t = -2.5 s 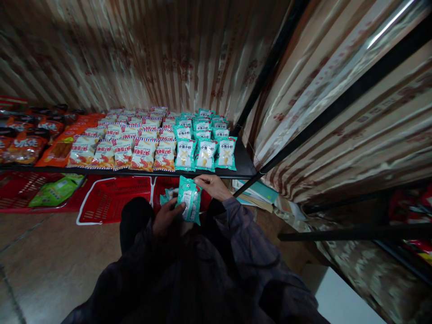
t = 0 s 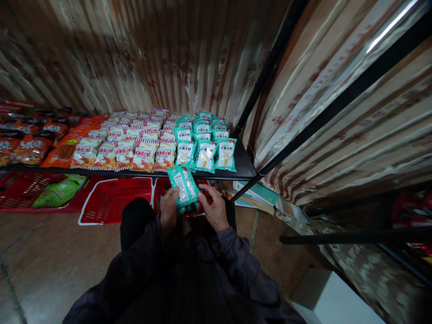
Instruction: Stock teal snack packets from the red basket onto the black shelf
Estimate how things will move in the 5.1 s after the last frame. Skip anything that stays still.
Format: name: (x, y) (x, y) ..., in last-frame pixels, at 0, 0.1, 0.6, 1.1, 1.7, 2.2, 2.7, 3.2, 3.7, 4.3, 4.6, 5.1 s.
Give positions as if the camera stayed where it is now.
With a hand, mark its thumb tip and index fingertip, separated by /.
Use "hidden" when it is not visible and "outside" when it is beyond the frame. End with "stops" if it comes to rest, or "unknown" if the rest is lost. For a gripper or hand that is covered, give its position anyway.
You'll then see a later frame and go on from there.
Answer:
teal snack packet: (184, 186) (183, 186) (184, 187) (186, 185) (189, 187) (188, 194) (187, 194) (193, 199) (197, 197) (194, 191) (189, 179) (210, 174)
left hand: (181, 185)/(182, 188) (180, 185)/(182, 188) (183, 187)/(183, 188) (185, 192)/(184, 186) (187, 201)/(189, 191) (182, 180)/(182, 183) (182, 179)/(178, 180) (188, 184)/(187, 182) (192, 205)/(192, 196) (188, 202)/(188, 195) (187, 193)/(184, 187) (206, 186)/(198, 180)
right hand: (200, 194)/(198, 187) (199, 195)/(199, 187) (201, 197)/(199, 185) (192, 203)/(190, 188) (192, 202)/(194, 189) (195, 206)/(194, 194) (198, 203)/(195, 194) (203, 182)/(202, 180) (206, 181)/(207, 177) (210, 177)/(213, 172) (199, 197)/(201, 186) (219, 192)/(220, 179)

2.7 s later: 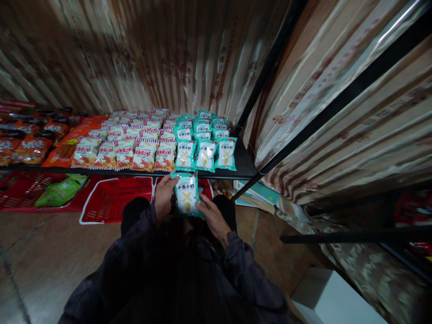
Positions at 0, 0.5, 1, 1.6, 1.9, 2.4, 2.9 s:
teal snack packet: (186, 193) (192, 198) (196, 196) (194, 190) (189, 179) (210, 173) (245, 144)
left hand: (182, 178)/(178, 179) (188, 183)/(187, 182) (192, 204)/(192, 195) (188, 201)/(187, 194) (186, 192)/(184, 187) (206, 185)/(198, 179) (235, 154)/(229, 150)
right hand: (197, 203)/(195, 193) (203, 181)/(202, 179) (206, 180)/(207, 176) (210, 176)/(213, 171) (199, 196)/(201, 186) (219, 191)/(220, 179) (250, 160)/(255, 153)

